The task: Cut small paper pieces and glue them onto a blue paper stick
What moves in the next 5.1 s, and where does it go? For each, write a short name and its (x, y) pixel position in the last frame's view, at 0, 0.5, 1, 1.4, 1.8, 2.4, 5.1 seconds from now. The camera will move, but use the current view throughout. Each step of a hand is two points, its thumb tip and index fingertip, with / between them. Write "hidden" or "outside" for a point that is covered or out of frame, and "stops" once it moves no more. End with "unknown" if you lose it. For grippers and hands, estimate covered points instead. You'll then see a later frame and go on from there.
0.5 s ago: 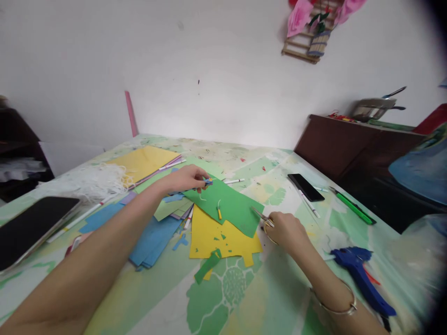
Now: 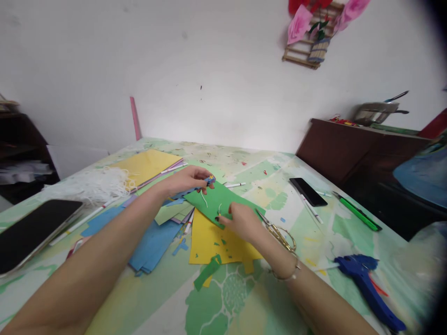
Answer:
blue paper stick with dots and yellow trim: (208, 181) (215, 195) (221, 198) (224, 196) (224, 195) (221, 192) (206, 222)
blue hot glue gun: (365, 281) (365, 281) (365, 281) (365, 281) (365, 281) (365, 281) (320, 255)
small yellow paper tassel on a string: (219, 215) (226, 218) (243, 194) (243, 196) (244, 194) (240, 196) (215, 239)
left hand: (210, 186)/(217, 183) (213, 200)/(223, 197) (221, 201)/(231, 199) (224, 201)/(232, 193) (224, 198)/(231, 194) (222, 195)/(228, 192) (207, 226)/(213, 221)
right hand: (221, 219)/(231, 217) (234, 220)/(230, 221) (247, 196)/(246, 195) (247, 197)/(246, 196) (248, 196)/(247, 194) (245, 197)/(244, 196) (306, 270)/(299, 272)

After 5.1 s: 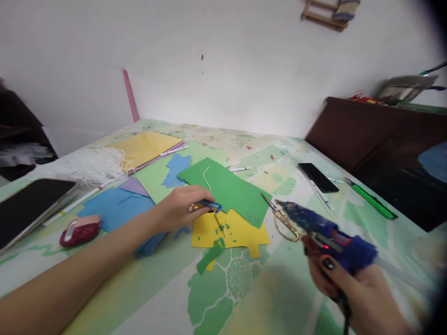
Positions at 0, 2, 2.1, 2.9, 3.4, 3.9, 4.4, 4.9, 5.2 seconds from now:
blue paper stick with dots and yellow trim: (209, 205) (212, 208) (212, 208) (209, 197) (206, 194) (207, 195) stops
blue hot glue gun: (334, 242) (272, 240) (274, 241) (324, 247) (350, 249) stops
small yellow paper tassel on a string: (219, 223) (219, 223) (219, 223) (219, 223) (218, 218) (224, 218) (234, 195) stops
left hand: (210, 208)/(217, 204) (212, 210)/(220, 207) (212, 210)/(220, 207) (206, 200)/(216, 194) (201, 196)/(212, 192) (205, 197)/(214, 193) stops
right hand: (322, 258)/(311, 258) (264, 258)/(264, 266) (264, 258)/(264, 266) (318, 228)/(310, 219) (225, 215)/(215, 224) (232, 216)/(225, 219) (242, 196)/(235, 195) (239, 198)/(233, 197) (240, 197)/(233, 192)

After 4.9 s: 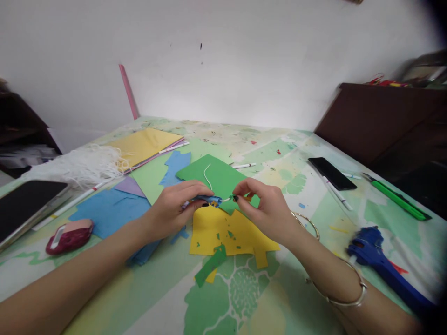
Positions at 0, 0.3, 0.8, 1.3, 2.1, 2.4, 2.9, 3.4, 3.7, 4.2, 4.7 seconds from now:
blue paper stick with dots and yellow trim: (208, 199) (208, 198) (208, 199) (208, 199) (209, 198) (208, 197) (208, 198) (207, 191) (201, 183) (197, 208) (204, 215)
small yellow paper tassel on a string: (233, 197) (233, 196) hidden hidden (229, 200) (228, 201) (227, 203) (226, 205) (215, 181) (210, 187) (223, 192)
left hand: (204, 201)/(215, 197) (204, 201)/(214, 197) (204, 200)/(214, 197) (204, 200)/(214, 197) (205, 200)/(214, 196) (205, 199)/(214, 197) (202, 199)/(213, 197) (204, 194)/(211, 189) (199, 185)/(203, 176) (204, 184)/(207, 175) (212, 190)/(218, 173)
right hand: (242, 199)/(235, 198) (243, 198)/(235, 192) (242, 201)/(225, 198) (240, 207)/(220, 203) (241, 206)/(222, 197) (241, 208)/(219, 202) (239, 209)/(221, 200) (237, 206)/(225, 189) (240, 194)/(235, 188) (246, 192)/(240, 192) (198, 224)/(200, 226)

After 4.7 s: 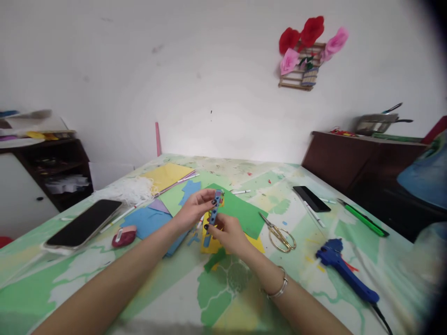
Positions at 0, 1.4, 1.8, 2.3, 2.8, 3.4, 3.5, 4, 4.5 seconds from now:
blue paper stick with dots and yellow trim: (212, 219) (223, 202) (224, 202) (225, 205) (226, 206) (227, 208) (227, 209) (223, 211) (221, 206)
small yellow paper tassel on a string: (223, 200) (241, 194) (243, 199) (247, 200) (248, 202) (247, 205) (243, 210) hidden hidden
left hand: (218, 202)/(221, 193) (215, 218)/(215, 204) (213, 216)/(212, 203) (213, 218)/(213, 205) (213, 219)/(213, 206) (211, 219)/(212, 207) (210, 219)/(211, 207) (210, 214)/(209, 204) (205, 208)/(204, 200)
right hand: (208, 226)/(209, 228) (232, 217)/(231, 206) (246, 208)/(244, 198) (249, 201)/(247, 198) (249, 202)/(247, 200) (248, 204)/(247, 200) (246, 206)/(245, 201) (236, 218)/(235, 211) (241, 211)/(237, 210)

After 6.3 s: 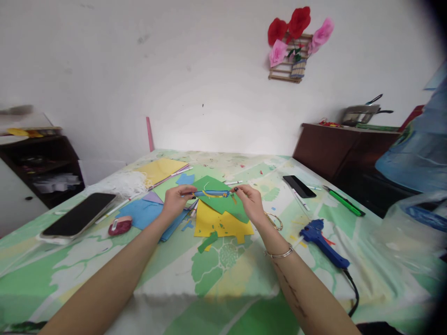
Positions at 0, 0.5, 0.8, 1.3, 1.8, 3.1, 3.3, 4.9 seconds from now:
blue paper stick with dots and yellow trim: (213, 194) (211, 189) (209, 186) (213, 185) (213, 185) (214, 188) (215, 189) (202, 177)
small yellow paper tassel on a string: (235, 199) (226, 196) (226, 184) (224, 179) (225, 178) (225, 178) (227, 179) (207, 165)
left hand: (196, 195)/(196, 190) (199, 195)/(196, 189) (200, 198)/(198, 191) (205, 202)/(203, 195) (206, 203)/(202, 193) (209, 204)/(208, 197) (210, 204)/(207, 195) (205, 190)/(199, 185)
right hand: (237, 189)/(232, 191) (246, 183)/(247, 185) (256, 179)/(255, 190) (243, 186)/(242, 187) (236, 192)/(243, 197) (238, 192)/(233, 195) (236, 195)/(233, 198) (251, 220)/(243, 209)

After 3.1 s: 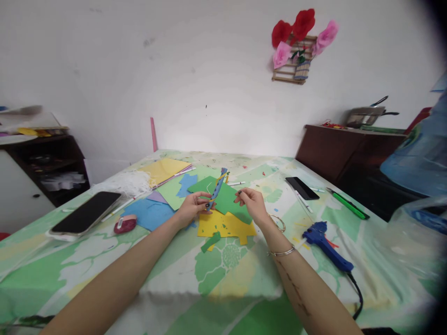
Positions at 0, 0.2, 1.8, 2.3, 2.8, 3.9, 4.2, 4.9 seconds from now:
blue paper stick with dots and yellow trim: (217, 189) (218, 190) (205, 178) (192, 171) (194, 174) (203, 170) (210, 192) (214, 200)
small yellow paper tassel on a string: (228, 179) (230, 180) (211, 165) (197, 164) hidden (226, 169) (221, 197) (230, 213)
left hand: (212, 204)/(211, 197) (213, 205)/(210, 195) (208, 190)/(202, 185) (192, 182)/(187, 177) (189, 184)/(187, 178) (190, 177)/(187, 172) (195, 190)/(194, 187) (197, 198)/(198, 194)
right hand: (241, 193)/(236, 196) (239, 195)/(236, 199) (256, 221)/(248, 210) unknown

